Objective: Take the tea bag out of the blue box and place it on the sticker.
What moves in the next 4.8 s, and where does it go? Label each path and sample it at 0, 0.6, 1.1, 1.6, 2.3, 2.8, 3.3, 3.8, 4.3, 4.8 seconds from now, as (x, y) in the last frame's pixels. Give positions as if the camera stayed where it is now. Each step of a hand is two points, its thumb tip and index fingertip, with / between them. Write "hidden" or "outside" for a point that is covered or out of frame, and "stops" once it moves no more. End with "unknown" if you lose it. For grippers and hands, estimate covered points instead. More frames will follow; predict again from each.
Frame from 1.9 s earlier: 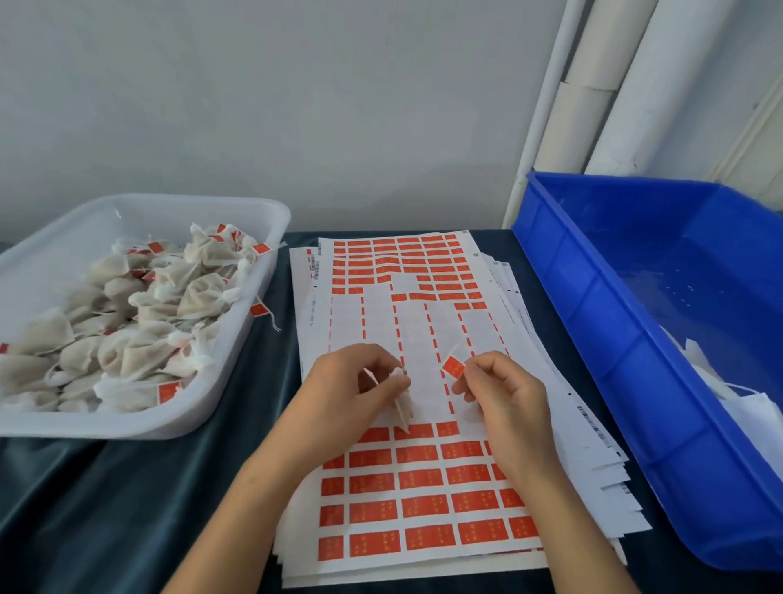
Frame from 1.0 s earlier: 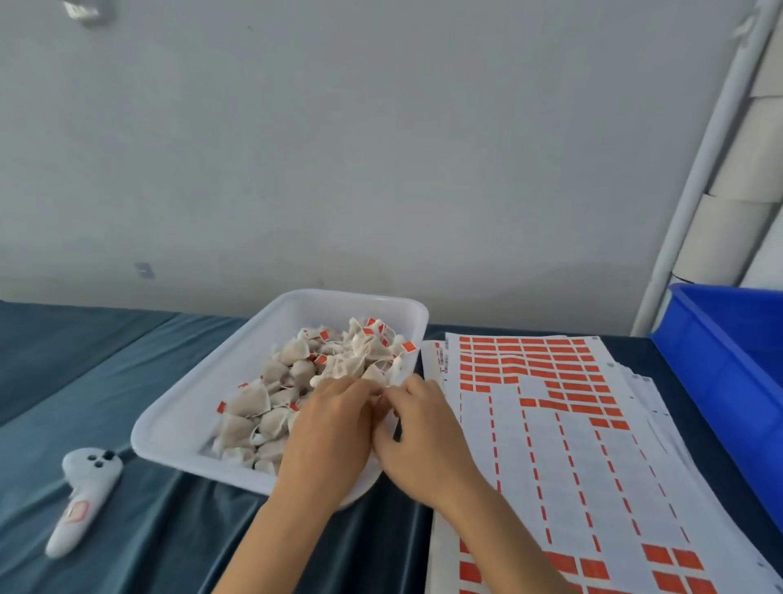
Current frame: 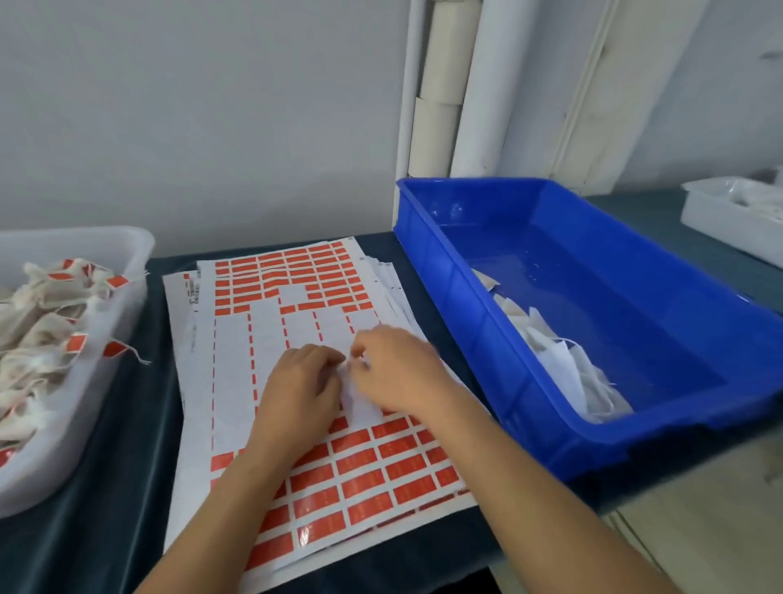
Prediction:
white cloth tea bag with string: hidden (554, 361) (455, 275) (325, 368) (316, 364) (332, 366) (315, 352) (317, 368) (316, 357) (296, 339)
left hand: (336, 366)/(343, 357) (337, 369)/(342, 361) (335, 360)/(342, 348) (314, 341)/(315, 360) (324, 357)/(321, 349) (345, 361)/(345, 378) (318, 333)/(335, 350) (309, 336)/(337, 353) (312, 343)/(332, 361) (296, 326)/(317, 323)
right hand: (352, 347)/(355, 342) (531, 352)/(575, 365) (478, 269)/(476, 266) (307, 318)/(310, 325) (339, 325)/(330, 332) (398, 306)/(383, 315) (342, 324)/(340, 291) (334, 324)/(324, 321) (349, 313)/(345, 317) (315, 350)/(315, 343)

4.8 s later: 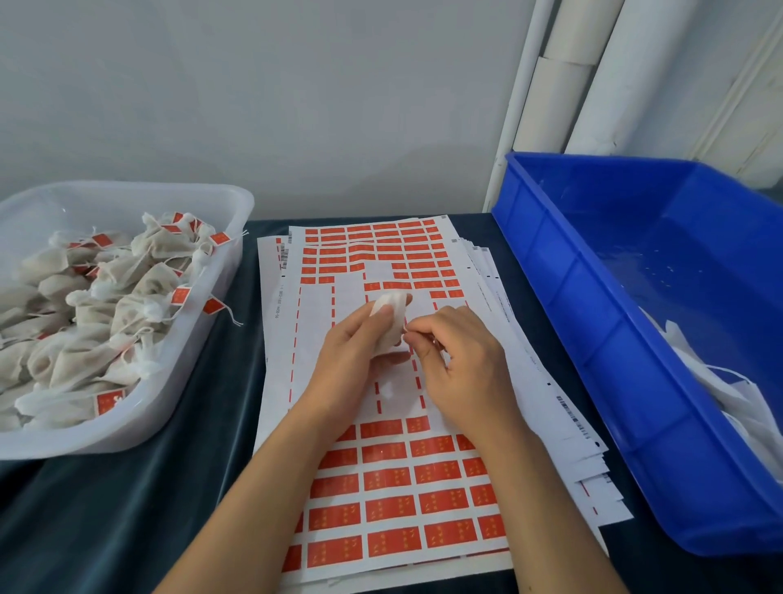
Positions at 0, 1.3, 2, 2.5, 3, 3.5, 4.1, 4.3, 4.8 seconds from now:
white cloth tea bag with string: (390, 321) (395, 335) (408, 342) (388, 341) (399, 341) (406, 345) (416, 357) (411, 356) (409, 373)
left hand: (392, 306)/(414, 305) (405, 323)/(408, 327) (420, 328)/(429, 362) (399, 320)/(411, 352) (410, 316)/(422, 345) (407, 312)/(426, 318) (420, 328)/(431, 355) (414, 321)/(435, 343) (423, 336)/(435, 352)
right hand: (409, 335)/(409, 328) (414, 331)/(407, 330) (425, 324)/(425, 328) (409, 335)/(409, 319) (416, 333)/(419, 324) (434, 315)/(436, 319) (450, 312)/(464, 315) (453, 312)/(458, 317) (456, 313)/(457, 318)

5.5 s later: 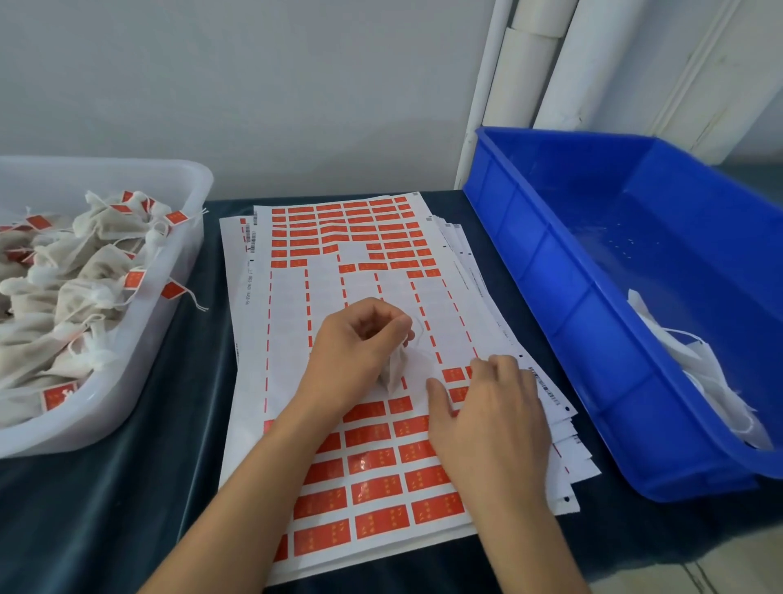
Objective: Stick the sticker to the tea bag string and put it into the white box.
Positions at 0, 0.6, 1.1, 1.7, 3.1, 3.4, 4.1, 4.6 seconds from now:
white cloth tea bag with string: (393, 367) (399, 373) (398, 372) (401, 376) (402, 373) (400, 372) (401, 349) (402, 348)
left hand: (405, 312)/(412, 324) (413, 317)/(418, 327) (411, 315)/(418, 327) (413, 317)/(421, 329) (413, 316)/(420, 328) (413, 318)/(420, 329) (423, 329)/(423, 334) (423, 330)/(423, 335)
right hand: (430, 374)/(471, 362) (437, 367)/(465, 366) (438, 366)/(461, 364) (437, 366)/(453, 378) (440, 360)/(458, 364) (447, 364)/(459, 361) (476, 355)/(511, 350) (469, 354)/(503, 346)

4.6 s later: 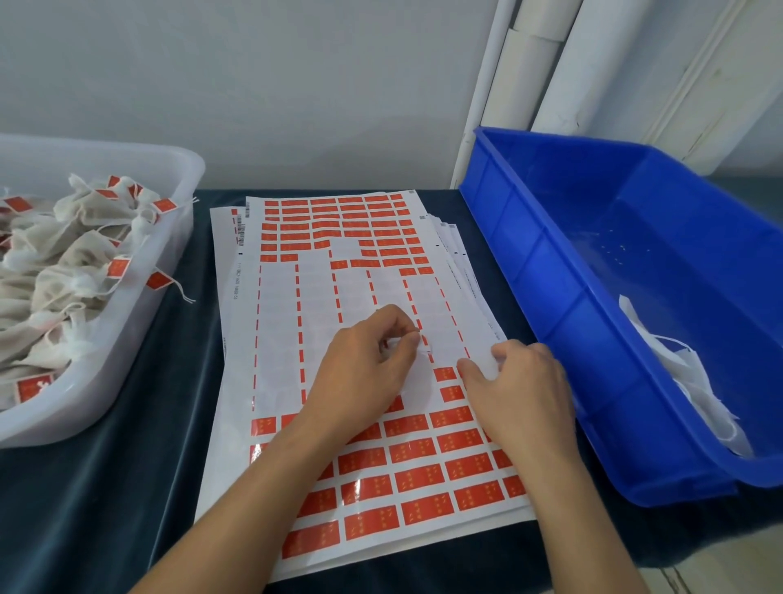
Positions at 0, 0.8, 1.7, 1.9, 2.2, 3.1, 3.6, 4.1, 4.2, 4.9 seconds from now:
white cloth tea bag with string: (394, 347) (385, 339) (401, 376) (401, 377) (407, 349) stops
red foldable sticker: (448, 383) (446, 360) (424, 355) (424, 357) (424, 358) (425, 360) hidden hidden hidden (421, 350)
sheet of red stickers: (356, 360) (360, 355) (369, 359) (371, 360) stops
left hand: (416, 329)/(416, 334) (414, 316)/(415, 323) (411, 326)/(415, 314) (416, 342)/(422, 322) (421, 344)/(427, 325) (430, 342)/(432, 332) (428, 350)/(435, 338) stops
right hand: (461, 354)/(495, 348) (454, 352)/(450, 344) (441, 337)/(440, 327) (440, 339)/(438, 327) (439, 345)/(436, 331) (436, 370)/(445, 369) (421, 343)/(440, 361) (434, 345)/(446, 371) (434, 347)/(448, 372) (428, 348)/(451, 370)

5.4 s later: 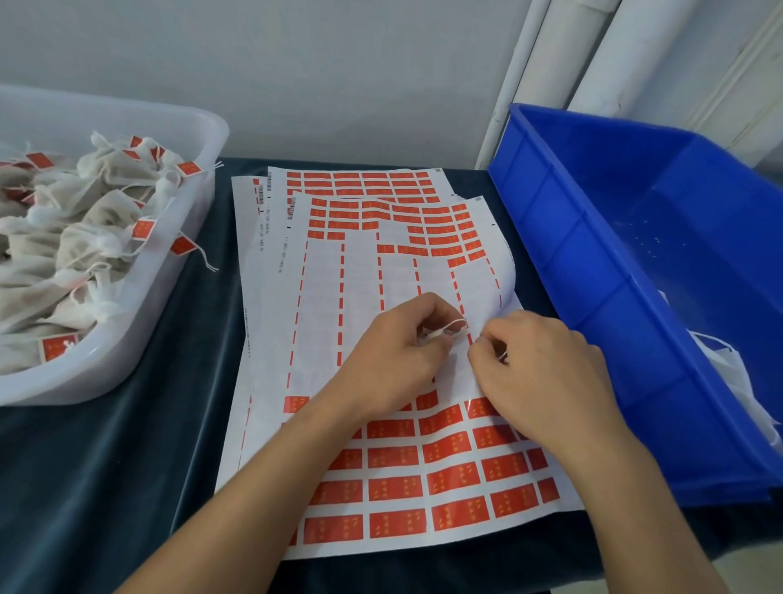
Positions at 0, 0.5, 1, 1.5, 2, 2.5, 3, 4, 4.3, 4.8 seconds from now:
white cloth tea bag with string: (433, 336) (428, 343) (422, 352) (403, 338) (392, 345) (400, 356) stops
red foldable sticker: (500, 355) (499, 357) (528, 325) (470, 264) (463, 271) (464, 284) (443, 287) (437, 288) (432, 288) (428, 289)
left hand: (449, 329)/(467, 323) (451, 321)/(453, 325) (434, 298)/(439, 307) (390, 269)/(403, 278) (391, 269)/(400, 279) (421, 282)/(429, 292) (426, 284)/(438, 294) (427, 286)/(437, 301) (417, 282)/(428, 299) (422, 281)/(428, 297)
right hand: (468, 332)/(492, 363) (506, 340)/(508, 362) (550, 316)/(538, 328) (487, 269)/(470, 266) (458, 286)/(458, 271) (464, 278)/(448, 277) (449, 278)/(441, 280) (444, 283)/(444, 272) (472, 275)/(459, 244) (445, 292)/(435, 293)

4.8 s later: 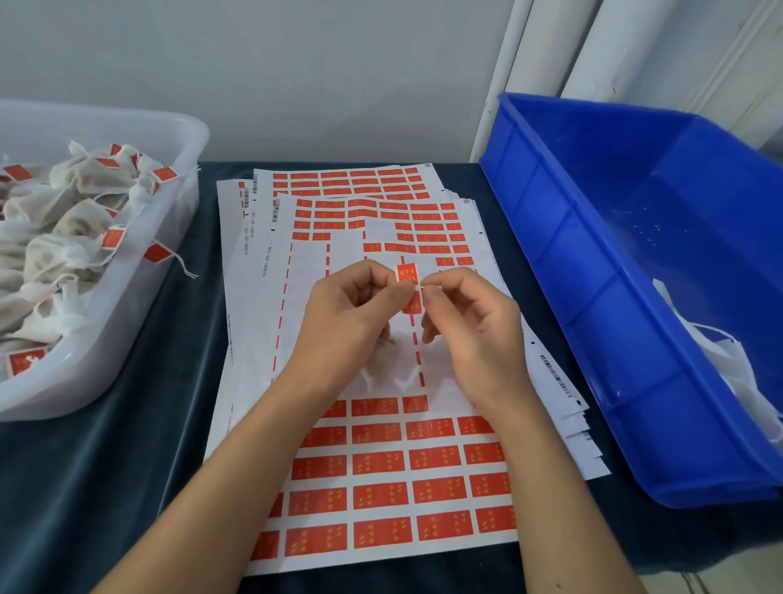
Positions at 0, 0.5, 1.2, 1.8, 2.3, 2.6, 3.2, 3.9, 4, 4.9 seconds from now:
white cloth tea bag with string: (382, 361) (380, 362) (384, 323) (379, 313) (372, 302) (375, 297) (375, 298) (349, 361) (352, 361) (373, 351)
red foldable sticker: (410, 288) (409, 288) (420, 287) (420, 294) (416, 300) (413, 304) (415, 305) (410, 298) (409, 296) (417, 310)
left hand: (404, 280)/(410, 297) (404, 279)/(409, 295) (420, 295)/(419, 284) (415, 287)/(414, 273) (412, 286)/(415, 294) (410, 288)/(415, 300) (414, 291)/(419, 296) (393, 281)/(404, 295) (391, 280)/(401, 294) (405, 292)/(408, 304)
right hand: (427, 291)/(417, 292) (431, 285)/(420, 283) (432, 284)/(422, 287) (430, 281)/(422, 280) (440, 273)/(428, 274) (439, 275)/(428, 282) (440, 276)/(427, 284) (399, 306)/(405, 278) (402, 307)/(407, 275) (424, 293)/(412, 299)

